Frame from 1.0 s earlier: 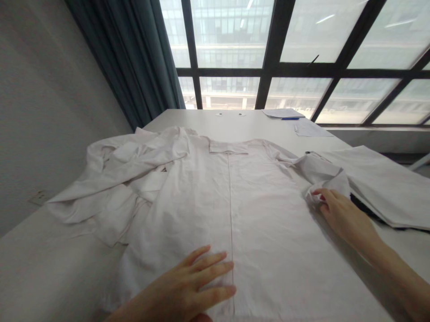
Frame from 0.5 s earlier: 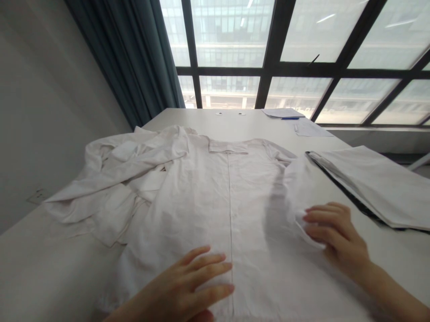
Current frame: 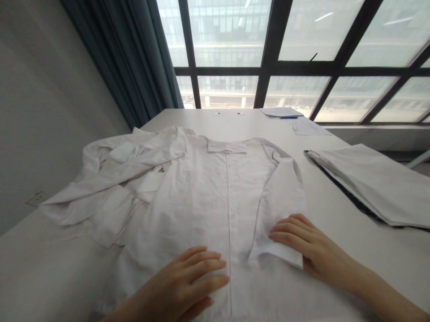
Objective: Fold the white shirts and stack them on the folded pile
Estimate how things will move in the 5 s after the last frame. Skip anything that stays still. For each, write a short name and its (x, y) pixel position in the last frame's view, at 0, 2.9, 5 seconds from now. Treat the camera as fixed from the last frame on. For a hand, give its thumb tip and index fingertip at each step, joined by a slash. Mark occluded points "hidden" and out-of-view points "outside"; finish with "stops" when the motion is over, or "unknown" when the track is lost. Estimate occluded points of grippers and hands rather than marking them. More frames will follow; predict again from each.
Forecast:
left hand: (210, 296)/(230, 286) (170, 206)/(166, 198) unknown
right hand: (294, 244)/(269, 241) (288, 170)/(282, 165) (284, 172)/(281, 162)

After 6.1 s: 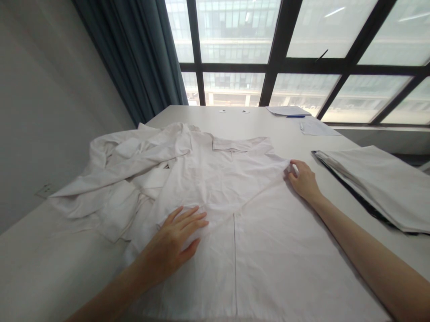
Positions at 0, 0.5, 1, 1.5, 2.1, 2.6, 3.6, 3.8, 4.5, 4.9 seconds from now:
left hand: (192, 236)/(209, 226) (182, 237)/(208, 221) (184, 227)/(203, 217) (189, 224)/(198, 218) (188, 224)/(197, 217) (183, 218)/(189, 208) (185, 218)/(194, 208) (185, 219)/(194, 209) (207, 262)/(205, 251) (198, 247)/(203, 254)
right hand: (290, 173)/(287, 162) (290, 173)/(286, 163) (289, 173)/(282, 170) (291, 170)/(283, 166) (295, 169)/(291, 167) (292, 170)/(288, 166) (296, 162)/(294, 158) (290, 167)/(287, 163) (298, 170)/(292, 166) (295, 165)/(295, 167)

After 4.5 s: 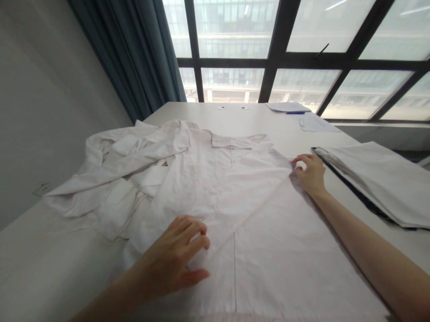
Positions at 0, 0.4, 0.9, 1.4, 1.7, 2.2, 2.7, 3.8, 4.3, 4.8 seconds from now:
left hand: (206, 259)/(205, 248) (198, 245)/(203, 251) (203, 259)/(208, 265) (202, 246)/(215, 240) (196, 231)/(204, 214) (191, 224)/(203, 216) (202, 253)/(226, 243) (203, 277)/(227, 244) (207, 261)/(219, 231) (194, 227)/(190, 217)
right hand: (298, 167)/(292, 163) (295, 162)/(294, 164) (295, 164)/(291, 158) (290, 166)/(285, 162) (295, 163)/(291, 160) (276, 150)/(275, 147) (261, 160)/(256, 154) (257, 151)/(260, 146) (263, 145)/(263, 141) (253, 173)/(247, 166)

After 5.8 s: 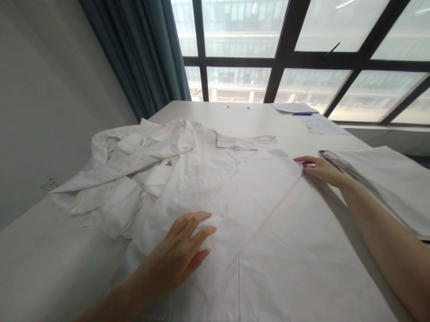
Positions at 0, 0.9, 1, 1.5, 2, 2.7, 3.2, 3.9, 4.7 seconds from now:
left hand: (202, 244)/(215, 233) (206, 258)/(223, 239) (206, 258)/(223, 239) (206, 257)/(223, 239) (207, 257)/(224, 239) (206, 258)/(223, 240) (207, 261)/(224, 245) (211, 285)/(219, 268) (211, 284)/(227, 258)
right hand: (304, 169)/(294, 163) (297, 168)/(290, 163) (296, 167)/(291, 163) (299, 162)/(296, 157) (301, 156)/(296, 155) (293, 164)/(293, 154) (302, 166)/(295, 154) (307, 163)/(302, 160) (302, 161)/(292, 159)

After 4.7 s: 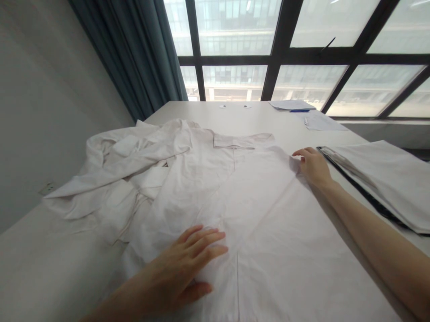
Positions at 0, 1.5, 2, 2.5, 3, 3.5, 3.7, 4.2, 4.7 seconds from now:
left hand: (209, 285)/(225, 258) (207, 268)/(226, 253) unknown
right hand: (299, 158)/(290, 156) (290, 162)/(282, 156) (289, 163)/(280, 161) (288, 163)/(280, 161) (265, 171)/(257, 162) (261, 153)/(264, 145) (263, 148)/(266, 142) (265, 144)/(267, 137) (235, 193)/(229, 181)

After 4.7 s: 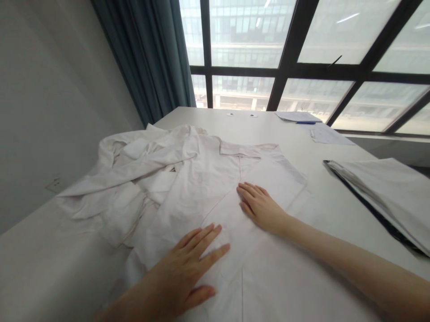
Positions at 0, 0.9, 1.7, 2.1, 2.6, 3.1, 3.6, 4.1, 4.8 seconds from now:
white button-up shirt: (241, 222) (241, 219) (242, 224) (242, 227) (241, 231) (241, 224) stops
left hand: (207, 282)/(229, 250) (205, 288)/(230, 253) (209, 286)/(230, 251) (210, 286)/(230, 252) (214, 299)/(234, 264) unknown
right hand: (241, 203)/(235, 190) (268, 160)/(271, 154) (237, 213)/(228, 197) (269, 176)/(267, 166) (243, 224)/(233, 205) (287, 183)/(282, 173) (293, 181)/(287, 175) (293, 181)/(287, 175) (282, 191)/(272, 183)

